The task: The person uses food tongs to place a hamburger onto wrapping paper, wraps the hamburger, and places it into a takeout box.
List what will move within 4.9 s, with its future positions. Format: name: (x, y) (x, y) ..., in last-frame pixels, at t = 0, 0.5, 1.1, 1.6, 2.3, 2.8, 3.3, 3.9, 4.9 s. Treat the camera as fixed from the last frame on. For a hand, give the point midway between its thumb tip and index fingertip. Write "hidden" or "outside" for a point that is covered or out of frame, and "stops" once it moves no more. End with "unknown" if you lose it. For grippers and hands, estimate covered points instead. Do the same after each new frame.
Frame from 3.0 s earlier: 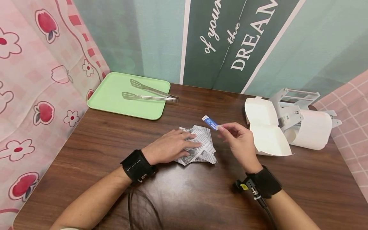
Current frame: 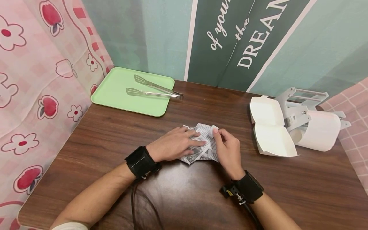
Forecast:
blue and white sticker label: (214, 128) (210, 134) (206, 138) (203, 142) stops
right hand: (218, 134) (214, 135) (208, 143) (206, 147) (207, 141) (206, 142) (206, 143) (243, 134) (283, 154)

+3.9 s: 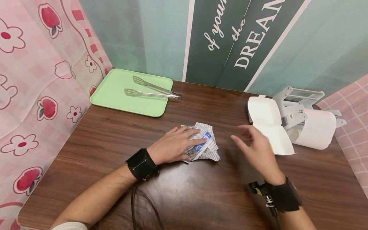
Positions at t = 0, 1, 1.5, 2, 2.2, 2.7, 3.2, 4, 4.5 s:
blue and white sticker label: (202, 142) (202, 142) (202, 142) (201, 142) (202, 142) (201, 142) (201, 141) (196, 139) (192, 141)
hamburger wrapped in newsprint-pattern paper: (198, 142) (199, 142) (198, 143) (199, 143) (199, 142) (198, 142) (199, 142) (195, 140) (190, 141)
white and red clamshell takeout box: (268, 125) (268, 125) (268, 125) (258, 123) (254, 123) (242, 122) (231, 123) stops
left hand: (202, 152) (202, 153) (202, 152) (202, 152) (202, 152) (202, 151) (201, 150) (197, 146) (192, 145)
right hand: (240, 133) (280, 153) (275, 156) (265, 154) (260, 154) (246, 155) (237, 156) (220, 147) (200, 146)

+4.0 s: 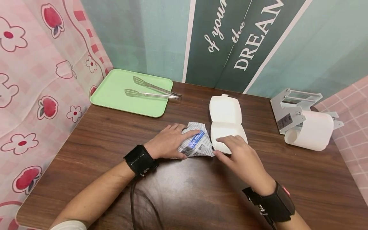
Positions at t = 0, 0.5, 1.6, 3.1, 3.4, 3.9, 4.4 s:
blue and white sticker label: (196, 139) (191, 141) (201, 139) (240, 130) (242, 132) (240, 135) (236, 138)
hamburger wrapped in newsprint-pattern paper: (194, 141) (190, 141) (201, 136) (238, 128) (240, 130) (237, 134) (233, 138)
left hand: (196, 146) (192, 145) (200, 140) (237, 131) (239, 134) (237, 139) (234, 143)
right hand: (219, 147) (200, 146) (210, 143) (249, 134) (250, 136) (248, 139) (243, 142)

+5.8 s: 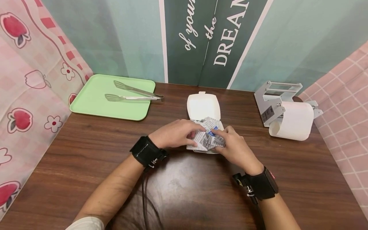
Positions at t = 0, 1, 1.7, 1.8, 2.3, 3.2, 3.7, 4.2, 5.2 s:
white and red clamshell takeout box: (205, 122) (209, 121) (212, 119) (212, 119) (211, 118) stops
left hand: (206, 139) (203, 135) (202, 134) (203, 134) (206, 137) (203, 135) (202, 132) (200, 130) (205, 132)

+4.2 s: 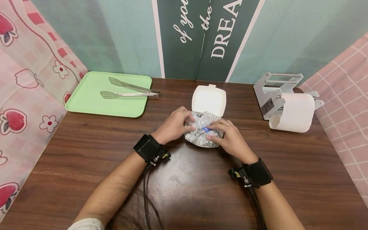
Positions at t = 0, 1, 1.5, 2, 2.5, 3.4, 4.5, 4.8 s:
left hand: (198, 126) (203, 127) (202, 127) (206, 133) stops
right hand: (211, 133) (211, 133) (209, 134) (212, 131) (223, 109) (221, 107) (227, 99) (226, 102)

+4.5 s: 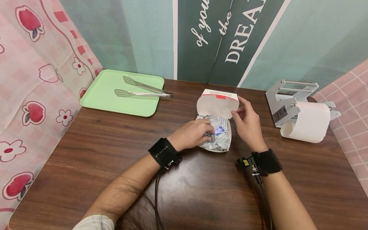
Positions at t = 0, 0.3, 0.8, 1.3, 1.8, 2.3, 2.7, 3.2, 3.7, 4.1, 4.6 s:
hamburger wrapped in newsprint-pattern paper: (215, 134) (215, 133) (218, 135) (218, 138) (218, 141) hidden hidden hidden hidden hidden hidden
white and red clamshell takeout box: (216, 120) (217, 122) (219, 127) (217, 127) (216, 125) (215, 125) (216, 124) (215, 125) (212, 124) stops
left hand: (216, 138) (216, 138) (216, 136) (214, 137) (210, 144) (209, 147) (207, 141) (211, 129) (209, 126) stops
right hand: (241, 103) (240, 106) (239, 115) (235, 121) (231, 124) (227, 125) unknown

